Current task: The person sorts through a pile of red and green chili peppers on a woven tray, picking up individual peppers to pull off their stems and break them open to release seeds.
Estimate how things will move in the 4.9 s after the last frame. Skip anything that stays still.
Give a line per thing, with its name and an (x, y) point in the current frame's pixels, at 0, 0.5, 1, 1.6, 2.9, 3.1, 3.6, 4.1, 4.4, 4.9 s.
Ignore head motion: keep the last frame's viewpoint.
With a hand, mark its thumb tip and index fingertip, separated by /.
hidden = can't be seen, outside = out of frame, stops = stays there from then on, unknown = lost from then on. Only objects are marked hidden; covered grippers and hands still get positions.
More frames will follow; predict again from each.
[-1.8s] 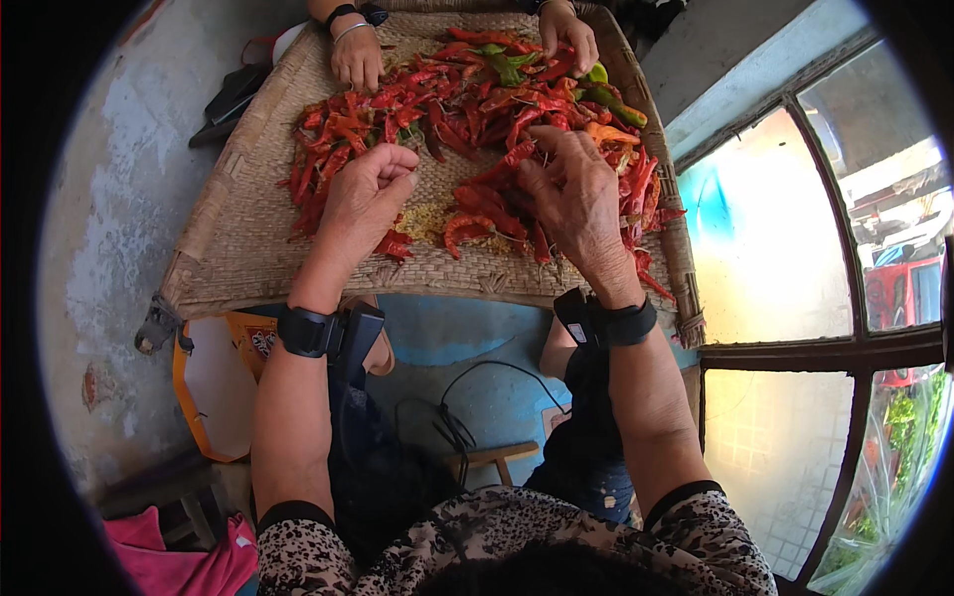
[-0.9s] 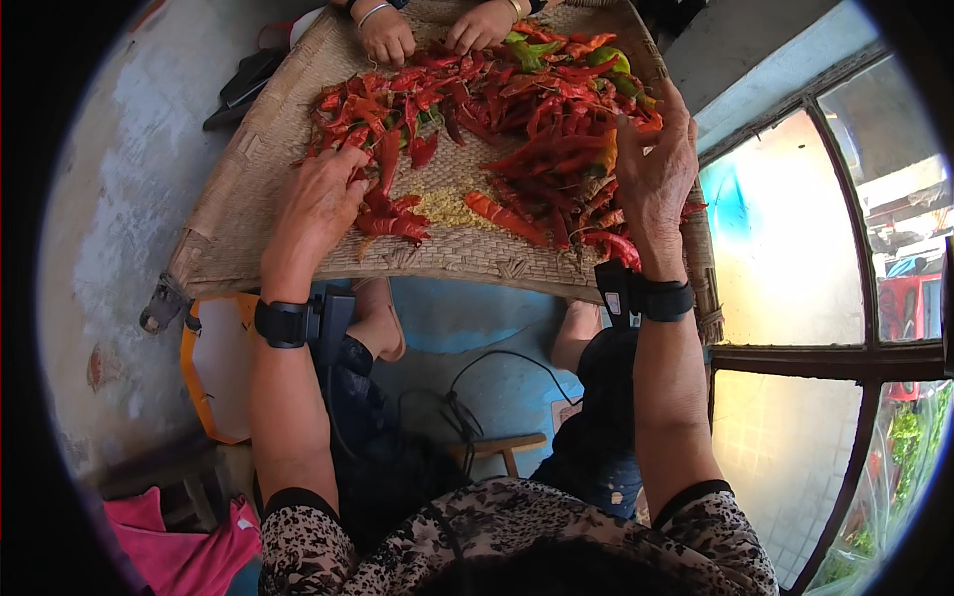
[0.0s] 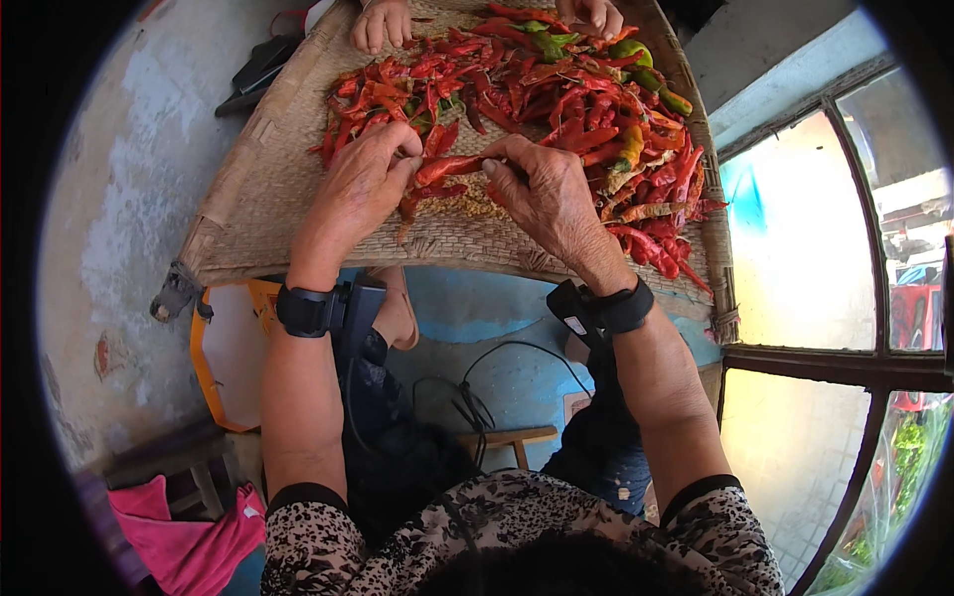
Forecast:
short flat red chili pepper: hidden hidden (480, 118) (500, 137) hidden hidden hidden hidden hidden hidden
left hand: (409, 158)/(405, 149) (426, 186)/(422, 172) (455, 161)/(447, 155) (483, 169)/(479, 165) (380, 141)/(382, 131) (460, 141)/(461, 132) (380, 166)/(369, 147) (506, 185)/(498, 165) (382, 147)/(371, 120) (409, 138)/(414, 122)
right hand: (493, 165)/(494, 153) (534, 164)/(544, 151) (514, 169)/(517, 147) (607, 114)/(629, 80) (538, 183)/(529, 163) (515, 169)/(508, 150) (528, 180)/(532, 170) (511, 153)/(514, 147) (562, 133)/(579, 110) (510, 169)/(511, 151)

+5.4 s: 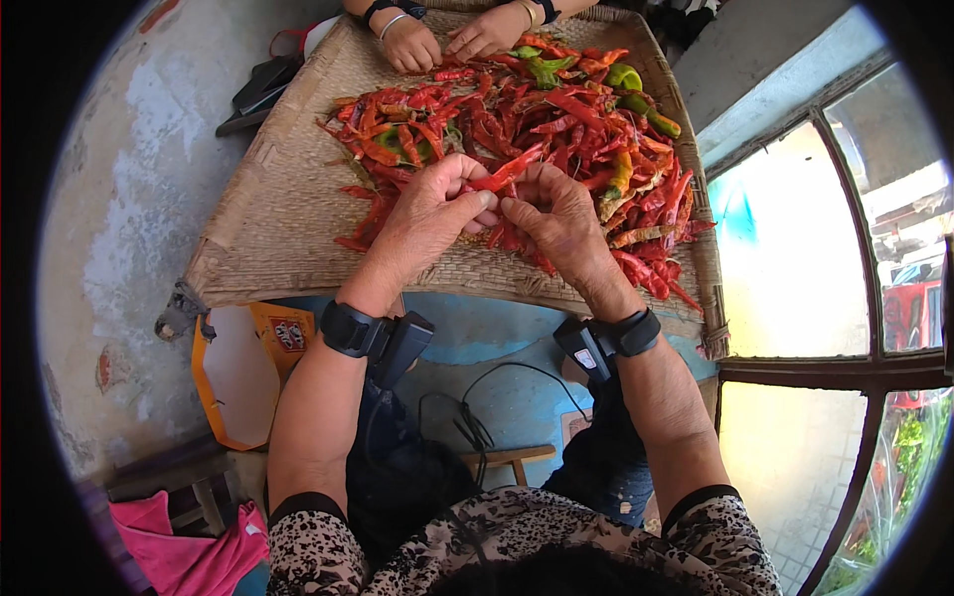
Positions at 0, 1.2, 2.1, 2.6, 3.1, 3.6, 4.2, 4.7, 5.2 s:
left hand: (490, 188)/(491, 184) (415, 196)/(406, 174) (476, 195)/(475, 179) (368, 229)/(395, 198) (380, 210)/(384, 197) (441, 219)/(446, 196) (427, 197)/(437, 174) (427, 178)/(448, 153) (493, 200)/(495, 182)
right hand: (505, 189)/(507, 173) (485, 215)/(482, 187) (505, 205)/(495, 159) (469, 241)/(445, 209) (518, 178)/(510, 157) (506, 216)/(491, 167) (550, 166)/(575, 100) (564, 172)/(575, 123) (515, 199)/(517, 159)

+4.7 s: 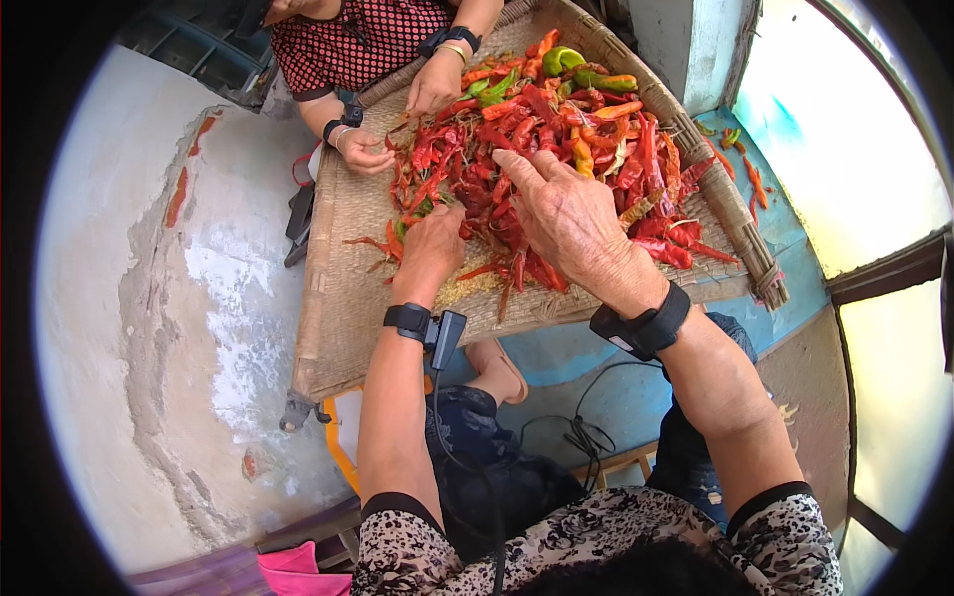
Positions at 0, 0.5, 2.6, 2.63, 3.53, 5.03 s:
left hand: (452, 240)/(461, 211) (504, 238)/(500, 221) (432, 197)/(434, 178) (446, 196)/(450, 177) (465, 228)/(456, 212) (424, 226)/(414, 209)
right hand: (528, 194)/(509, 148) (508, 234)/(490, 202) (521, 193)/(509, 147) (515, 206)/(500, 162) (526, 202)/(501, 172) (511, 220)/(495, 195)

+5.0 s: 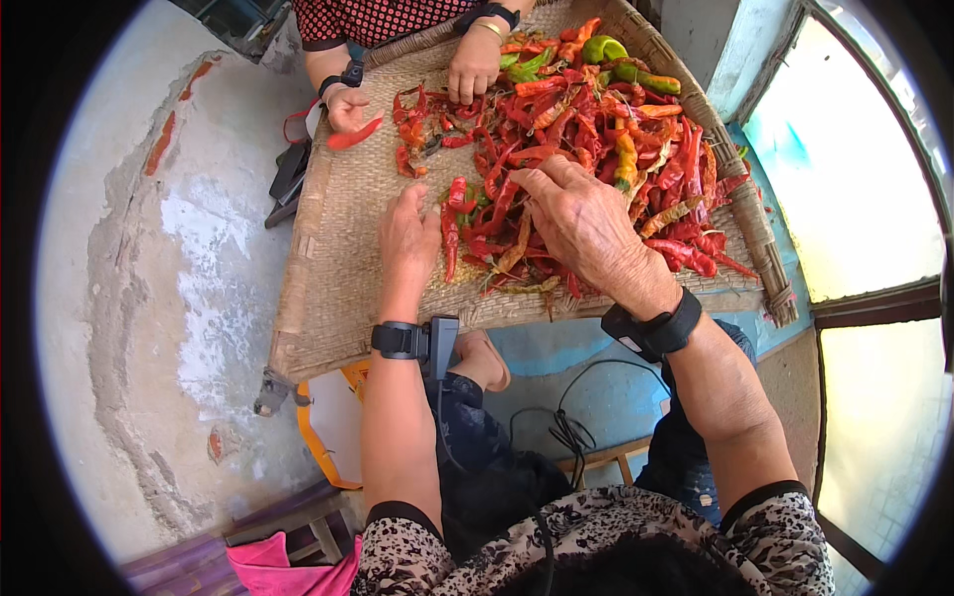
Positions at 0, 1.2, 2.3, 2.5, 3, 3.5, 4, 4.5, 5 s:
curled green chili pepper: hidden (389, 187) (353, 222) stops
smooth tapered red chili pepper: hidden (394, 218) (360, 256) stops
slender red chili pepper: (452, 231) hidden (389, 225) (389, 225) (389, 225) (389, 225) (389, 225) hidden hidden
pointed red chili pepper: hidden hidden hidden hidden hidden (452, 169) (355, 217) stops
left hand: (429, 198)/(419, 178) (375, 182)/(364, 178) (471, 223)/(458, 212) (487, 217)/(476, 212) (421, 199)/(401, 182) (436, 184)/(429, 173) (482, 205)/(468, 199) (378, 204)/(361, 182) (424, 228)/(429, 220)
right hand: (538, 204)/(526, 174) (546, 200)/(535, 175) (545, 203)/(535, 180) (542, 203)/(533, 183) (551, 200)/(540, 177) (566, 193)/(555, 170) (559, 199)/(548, 177) (566, 198)/(559, 181) (567, 202)/(558, 180)

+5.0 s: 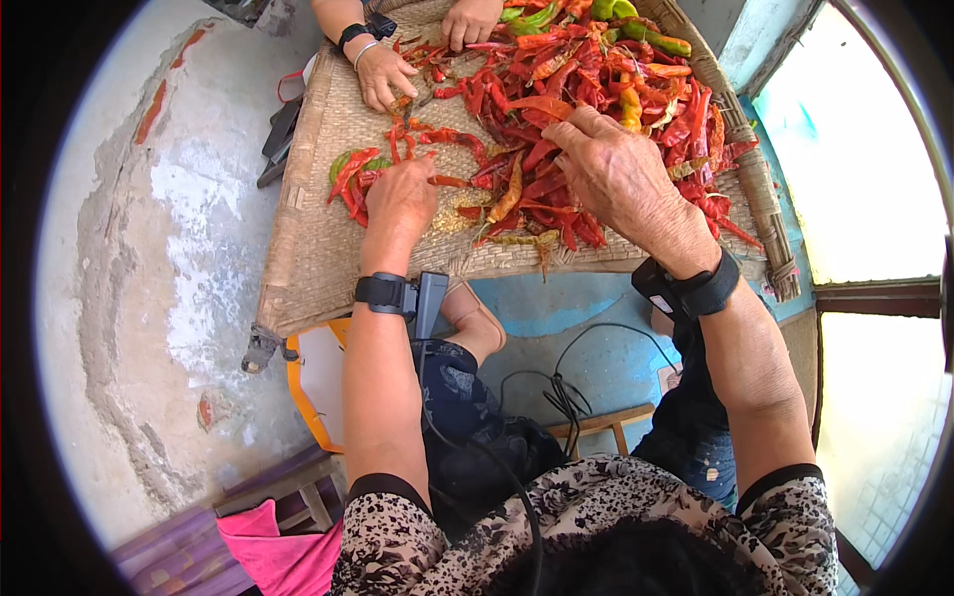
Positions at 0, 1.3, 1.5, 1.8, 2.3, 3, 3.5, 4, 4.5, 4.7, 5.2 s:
wrinkled yellow-orange chili pepper: (508, 192) (508, 192) (514, 173) (497, 163) (451, 149) (396, 136) (396, 136) (396, 136) hidden hidden hidden
left hand: (422, 179)/(428, 171) (494, 163)/(484, 149) (503, 166)/(493, 153) (452, 142)/(444, 134) (469, 160)/(461, 135) (481, 173)/(480, 160) (390, 139)/(374, 121) (491, 130)/(498, 106) (435, 135)/(424, 125) (368, 139)/(356, 129) (477, 155)/(468, 129)
right hand: (571, 153)/(562, 131) (564, 159)/(558, 141) (562, 159)/(556, 141) (566, 159)/(560, 142) (563, 161)/(555, 143) (565, 164)/(558, 144) (568, 164)/(564, 146) (575, 175)/(568, 154) (574, 177)/(570, 160) (569, 181)/(563, 163) (558, 191)/(553, 165)

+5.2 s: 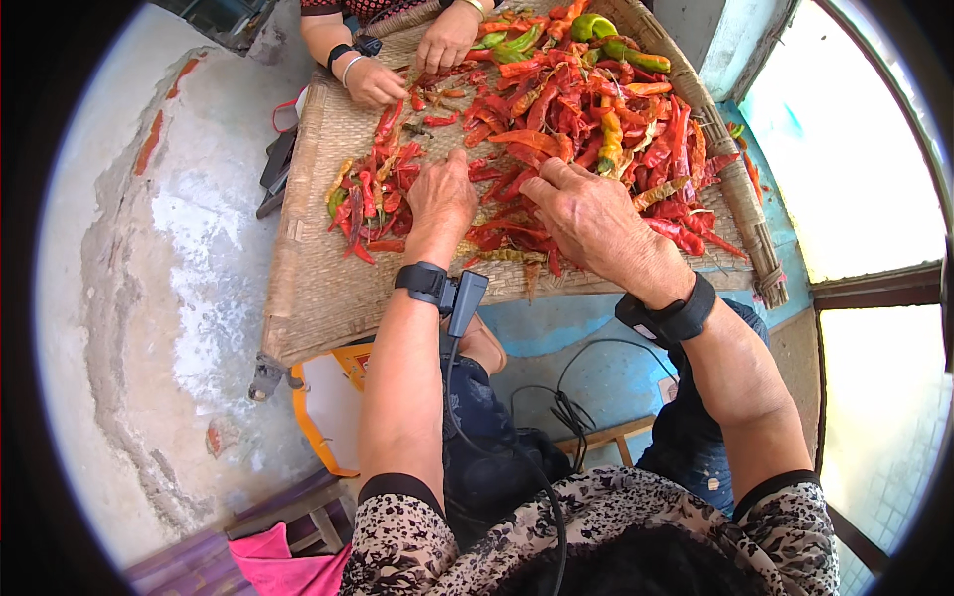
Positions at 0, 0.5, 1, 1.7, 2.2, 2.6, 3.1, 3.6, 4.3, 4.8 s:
left hand: (471, 181)/(460, 156) (353, 170)/(333, 150) (478, 148)/(475, 138) (511, 160)/(503, 146) (457, 173)/(451, 172) (458, 184)/(455, 161) (385, 160)/(371, 146) (497, 186)/(491, 179) (471, 175)/(466, 156) (383, 156)/(368, 147)
right hand: (549, 216)/(543, 190) (556, 213)/(544, 187) (557, 236)/(541, 204) (551, 248)/(532, 220) (558, 233)/(548, 216) (558, 242)/(546, 219) (559, 243)/(547, 222) stops

